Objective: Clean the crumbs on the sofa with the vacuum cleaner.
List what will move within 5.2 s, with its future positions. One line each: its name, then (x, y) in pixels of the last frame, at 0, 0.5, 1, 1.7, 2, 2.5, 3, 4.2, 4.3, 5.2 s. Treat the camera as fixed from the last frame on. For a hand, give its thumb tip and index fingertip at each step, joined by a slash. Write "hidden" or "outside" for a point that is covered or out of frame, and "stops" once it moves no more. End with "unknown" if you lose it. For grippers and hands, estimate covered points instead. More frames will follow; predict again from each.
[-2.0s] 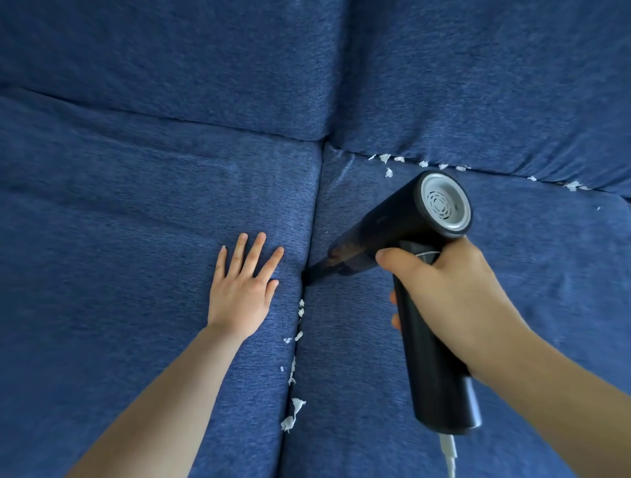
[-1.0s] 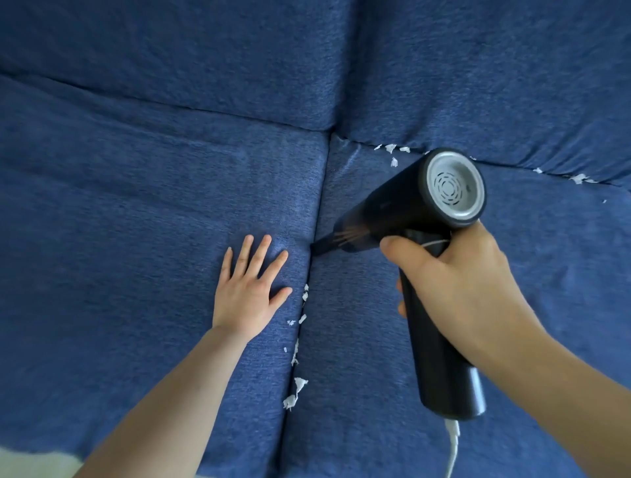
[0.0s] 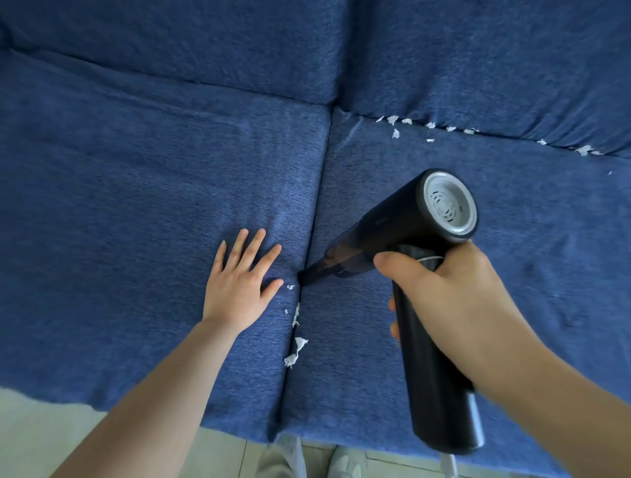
black handheld vacuum cleaner: (406, 237) (404, 246) (409, 273) (373, 312) (391, 321) (382, 341) (370, 384) (450, 141) (449, 118) (537, 78)
left hand: (277, 277)/(273, 245) (256, 286)/(269, 251) (261, 280)/(268, 253) (261, 295)/(269, 268) (260, 295)/(269, 269) (273, 326)/(261, 281) (269, 322)/(262, 280) (295, 256)/(289, 233) (310, 242)/(301, 221) (412, 176)/(388, 150)
right hand: (379, 255)/(395, 258) (372, 266)/(395, 267) (374, 295)/(390, 303) (333, 325)/(368, 319) (347, 343)/(373, 338) (347, 360)/(375, 358) (331, 424)/(370, 383) (427, 156)/(440, 170) (426, 132)/(445, 142) (536, 123)/(578, 90)

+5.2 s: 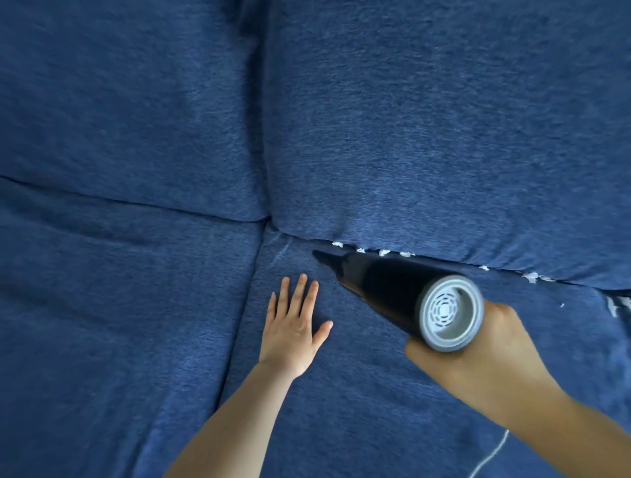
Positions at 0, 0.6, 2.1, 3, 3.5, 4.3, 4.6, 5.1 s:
black handheld vacuum cleaner: (404, 296) (382, 319) (489, 368) (527, 344) (521, 345) (521, 336) (543, 337) (610, 363)
left hand: (330, 320)/(311, 281) (323, 317)/(314, 278) (349, 311)/(329, 274) (383, 312)/(357, 274) (384, 314)/(357, 275) (417, 326)/(411, 283) (413, 331)/(396, 296) (413, 329)/(397, 295)
right hand: (405, 348)/(439, 330) (407, 361)/(420, 337) (514, 385)/(525, 378) (561, 368)/(579, 354) (558, 374)/(587, 359) (554, 362)/(576, 349) (579, 364)/(600, 351) outside

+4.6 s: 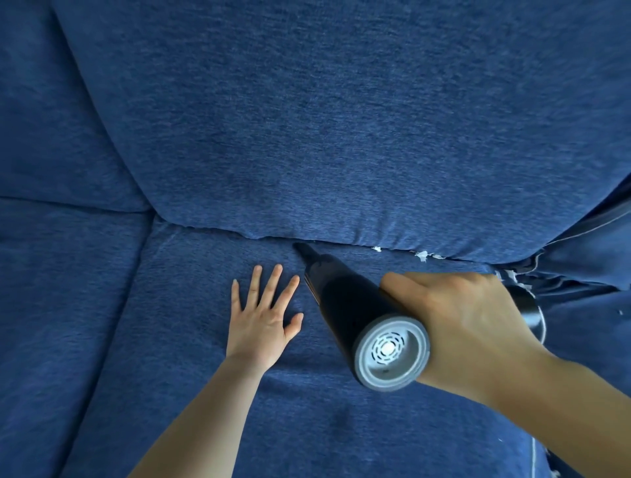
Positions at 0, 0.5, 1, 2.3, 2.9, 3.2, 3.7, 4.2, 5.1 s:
black handheld vacuum cleaner: (365, 310) (429, 331) (420, 324) (495, 331) (541, 338) (573, 346) (581, 336) (622, 388) outside
left hand: (298, 317)/(287, 282) (300, 314)/(291, 281) (320, 336)/(312, 290) (384, 306)/(373, 290) (420, 314)/(406, 283) (414, 317)/(398, 290) (418, 315)/(404, 282) (448, 345)/(415, 305) (441, 355)/(439, 305)
right hand: (394, 335)/(411, 320) (461, 351)/(480, 339) (451, 352)/(468, 333) (522, 364)/(549, 344) (575, 370)/(607, 354) (607, 383)/outside (601, 383)/outside outside outside

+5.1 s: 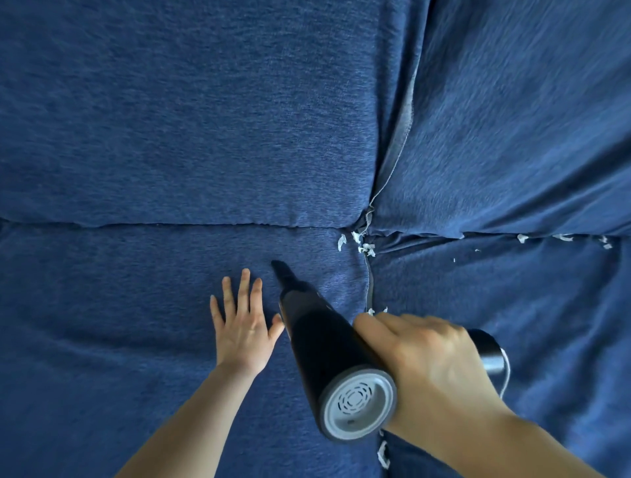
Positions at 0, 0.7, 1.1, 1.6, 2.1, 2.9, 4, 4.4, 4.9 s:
black handheld vacuum cleaner: (337, 353) (370, 307) (389, 302) (426, 286) (486, 271) (477, 298) (558, 380) (524, 414) (490, 435)
left hand: (261, 318)/(253, 270) (321, 307)/(308, 268) (317, 297)/(303, 275) (332, 306)/(321, 274) (337, 312)/(327, 277) (335, 312)/(327, 276) (328, 348)/(322, 308) (331, 368)/(326, 325) (329, 405)/(316, 354)
right hand: (365, 375)/(380, 359) (393, 338)/(410, 318) (415, 338)/(431, 324) (442, 330)/(462, 316) (462, 288)/(478, 303) (445, 324)/(459, 337) (509, 389)/(534, 421) (486, 434)/(514, 471) (464, 455)/outside

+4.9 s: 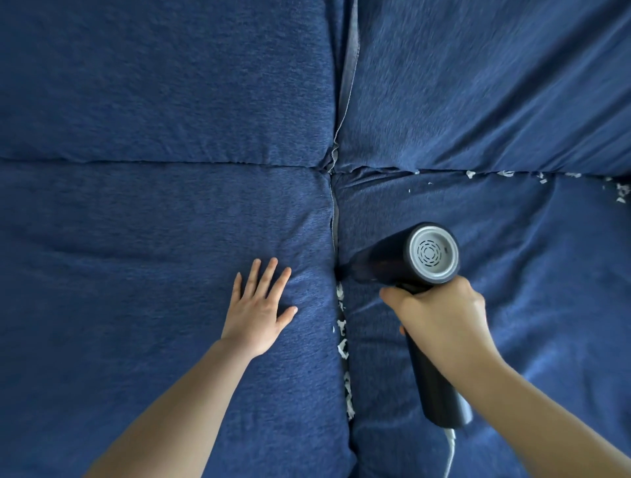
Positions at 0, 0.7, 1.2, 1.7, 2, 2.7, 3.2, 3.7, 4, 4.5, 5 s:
black handheld vacuum cleaner: (406, 270) (436, 298) (417, 314) (412, 344) (391, 347) (418, 367) (436, 392) (447, 405) (427, 404) (436, 443) outside
left hand: (295, 303)/(285, 266) (299, 335)/(297, 301) (299, 334)/(297, 299) (299, 335)/(298, 298) (298, 336)/(298, 299) (300, 337)/(299, 296) (300, 337)/(300, 296) (301, 337)/(301, 295) (301, 335)/(301, 295) (304, 342)/(299, 300) (320, 382)/(295, 315)
right hand: (386, 286)/(402, 307) (405, 305)/(423, 333) (389, 322)/(411, 348) (375, 347)/(407, 377) (360, 352)/(392, 379) (381, 370)/(403, 412) (393, 393)/(415, 428) (407, 408)/(428, 443) (395, 410)/(417, 445) (400, 449)/outside outside

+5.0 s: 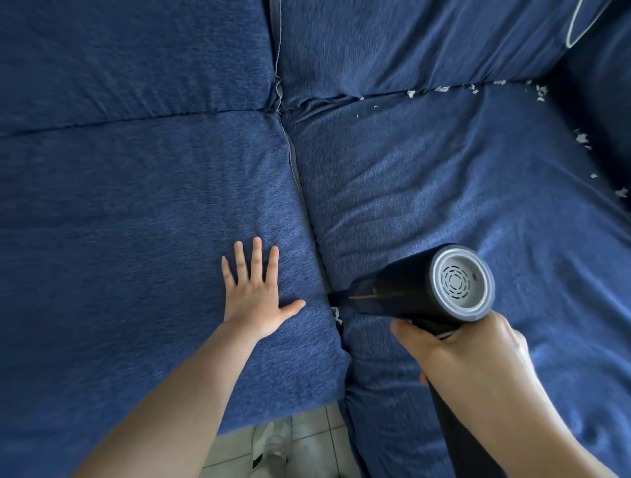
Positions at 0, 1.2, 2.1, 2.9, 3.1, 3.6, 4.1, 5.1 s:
black handheld vacuum cleaner: (422, 300) (509, 193) (496, 68) (496, 74) (500, 70) (501, 70) (485, 84) (502, 89)
left hand: (305, 296)/(270, 243) (302, 266)/(285, 232) (367, 155)/(363, 133) (378, 156)/(369, 135) (378, 158)/(369, 138) (377, 159)/(369, 136) (382, 152)/(369, 138) (370, 140)/(356, 118)
right hand: (393, 315)/(418, 336) (466, 214)/(487, 240) (467, 71)/(472, 102) (469, 78)/(469, 90) (472, 71)/(473, 78) (480, 63)/(470, 81) (471, 74)/(457, 104) (476, 84)/(480, 83)

